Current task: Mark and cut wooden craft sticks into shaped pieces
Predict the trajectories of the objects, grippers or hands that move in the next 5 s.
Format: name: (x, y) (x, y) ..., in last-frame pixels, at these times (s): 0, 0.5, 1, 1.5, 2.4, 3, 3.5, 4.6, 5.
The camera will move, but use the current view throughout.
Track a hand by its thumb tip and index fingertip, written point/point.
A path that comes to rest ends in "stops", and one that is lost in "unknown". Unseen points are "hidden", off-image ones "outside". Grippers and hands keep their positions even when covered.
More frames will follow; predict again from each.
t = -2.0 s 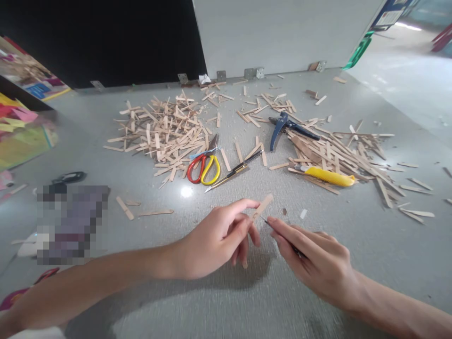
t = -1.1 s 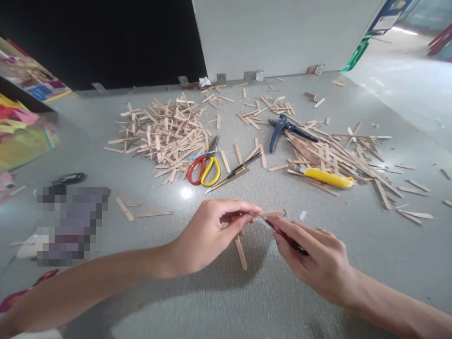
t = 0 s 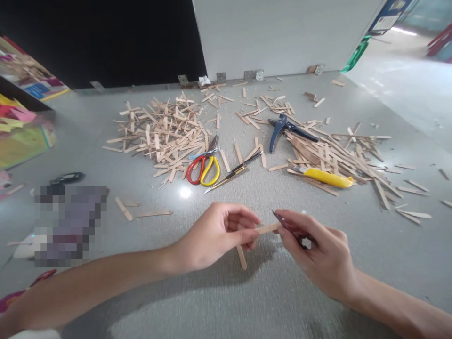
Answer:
wooden craft stick: (263, 230) (255, 215) (252, 224) (251, 224) (251, 225) (253, 225) (254, 229) (252, 224) (255, 224)
dark craft knife: (292, 229) (286, 230) (274, 248) (273, 246) (275, 248) (277, 247) (283, 242) (275, 250) (277, 250)
left hand: (267, 232)/(260, 229) (269, 228)/(260, 227) (266, 246)/(261, 212) (257, 241)/(261, 210) (264, 238)/(260, 211) (261, 240)/(262, 212) (265, 242)/(263, 216) (258, 239)/(262, 211) (261, 234)/(265, 213)
right hand: (283, 225)/(274, 218) (286, 231)/(282, 224) (268, 246)/(265, 245) (265, 244)/(262, 245) (263, 244)/(263, 244) (268, 243)/(261, 241) (273, 236)/(265, 235) (270, 245)/(258, 241) (269, 247)/(258, 240)

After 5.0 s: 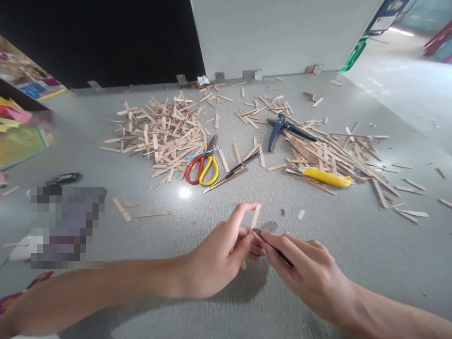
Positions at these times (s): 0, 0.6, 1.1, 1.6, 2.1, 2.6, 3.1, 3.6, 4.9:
wooden craft stick: (254, 224) (253, 222) (253, 220) (256, 225) (258, 232) (256, 231) (256, 230) (257, 229) (256, 226)
dark craft knife: (275, 250) (277, 249) (281, 247) (288, 236) (282, 234) (270, 238) (267, 237) (264, 231) (263, 225)
left hand: (260, 234)/(264, 213) (262, 232)/(263, 210) (268, 232)/(265, 211) (275, 237)/(271, 220) (273, 249)/(276, 252) (273, 243)/(272, 248) (279, 256)/(277, 245) (279, 252)/(273, 246) (278, 258)/(274, 239)
right hand: (268, 247)/(257, 239) (268, 242)/(261, 246) (268, 241)/(259, 246) (276, 227)/(270, 221) (266, 229)/(260, 223) (263, 233)/(250, 229) (261, 230)/(250, 234) (263, 228)/(252, 232) (259, 223)/(257, 228)

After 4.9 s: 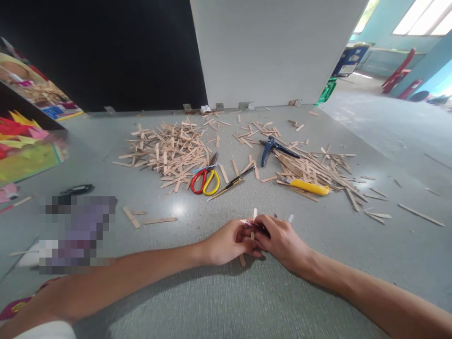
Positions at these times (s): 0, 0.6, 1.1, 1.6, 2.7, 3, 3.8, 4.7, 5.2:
wooden craft stick: (254, 226) (256, 230) (254, 221) hidden (250, 206) (259, 223) (255, 221) (257, 216) (256, 215)
dark craft knife: (259, 228) (264, 219) (283, 210) (281, 215) (278, 211) (285, 203) (282, 228) (280, 228) (277, 228)
left hand: (272, 250)/(269, 239) (268, 254)/(269, 234) (257, 230)/(261, 235) unknown
right hand: (256, 226)/(254, 231) (259, 219)/(258, 223) (273, 207)/(281, 219) (271, 210)/(277, 223) (273, 209)/(265, 209) (282, 203)/(270, 201) (275, 224)/(265, 214) (271, 224)/(275, 233) (266, 224)/(274, 235)

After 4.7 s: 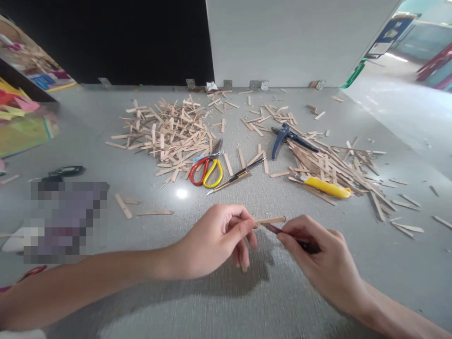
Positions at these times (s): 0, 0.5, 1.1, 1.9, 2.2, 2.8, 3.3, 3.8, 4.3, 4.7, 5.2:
wooden craft stick: (265, 221) (264, 220) (262, 218) (263, 213) (264, 215) (260, 215) (255, 216) (249, 216) stops
dark craft knife: (291, 238) (288, 236) (286, 239) (287, 242) (282, 238) (279, 237) (275, 238) (266, 232) stops
left hand: (261, 221)/(253, 239) (267, 220)/(253, 236) (268, 219)/(253, 236) (262, 221)/(265, 222) (259, 227)/(265, 225) (254, 229)/(262, 225) (254, 231)/(259, 221) (259, 228)/(257, 212) (261, 231)/(257, 215) (261, 230)/(257, 209) (261, 233)/(256, 209)
right hand: (281, 231)/(284, 243) (274, 231)/(282, 244) (280, 235)/(278, 242) (286, 239)/(269, 224) (287, 241)/(271, 218) (290, 247)/(274, 220) (298, 251)/(270, 224) (285, 246)/(270, 245) (279, 239)/(267, 242) (280, 239)/(264, 241) (279, 241)/(267, 245)

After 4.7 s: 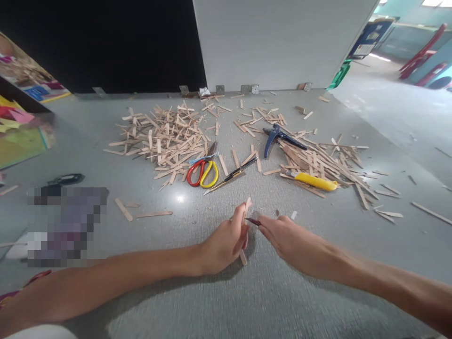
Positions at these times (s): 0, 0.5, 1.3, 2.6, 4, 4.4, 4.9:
wooden craft stick: (246, 212) (246, 210) (246, 209) (244, 212) (255, 210) (257, 218) (258, 217)
dark craft knife: (262, 225) (261, 225) (258, 223) (265, 218) (281, 216) stops
left hand: (255, 223)/(252, 205) (256, 226)/(251, 205) (253, 225)/(250, 203) (251, 219)/(255, 205) (254, 216)/(263, 209) (253, 222)/(266, 218) (252, 220)/(266, 217)
right hand: (275, 231)/(260, 235) (274, 234)/(262, 238) (273, 227)/(263, 231) (269, 218)/(264, 229) (280, 218)/(264, 208) (278, 219)/(265, 216) (276, 218)/(264, 216)

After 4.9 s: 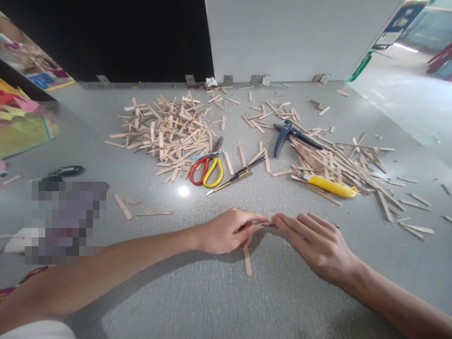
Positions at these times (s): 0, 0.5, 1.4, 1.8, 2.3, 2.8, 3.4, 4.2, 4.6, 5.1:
wooden craft stick: (264, 223) (262, 227) (262, 227) (265, 223) (266, 222) (257, 205) (260, 208) (265, 209) (263, 207) (267, 213)
dark craft knife: (290, 226) (287, 228) (288, 228) (290, 226) (294, 224) (295, 223) (284, 235) (283, 243) (282, 236) (278, 237)
left hand: (258, 226)/(273, 223) (259, 233)/(270, 230) (258, 231)/(270, 229) (262, 227)/(263, 230) (267, 224)/(253, 227) (264, 215)/(256, 218) (259, 225)/(265, 211) (255, 228)/(267, 207) (257, 224)/(265, 201) (251, 236)/(268, 214)
right hand: (286, 227)/(272, 223) (284, 232)/(267, 227) (285, 231)/(272, 226) (285, 225)/(275, 221) (283, 226)/(274, 220) (292, 226)/(278, 209) (277, 234)/(264, 222) (278, 241)/(262, 230) (280, 240)/(266, 223) (281, 247)/(265, 224)

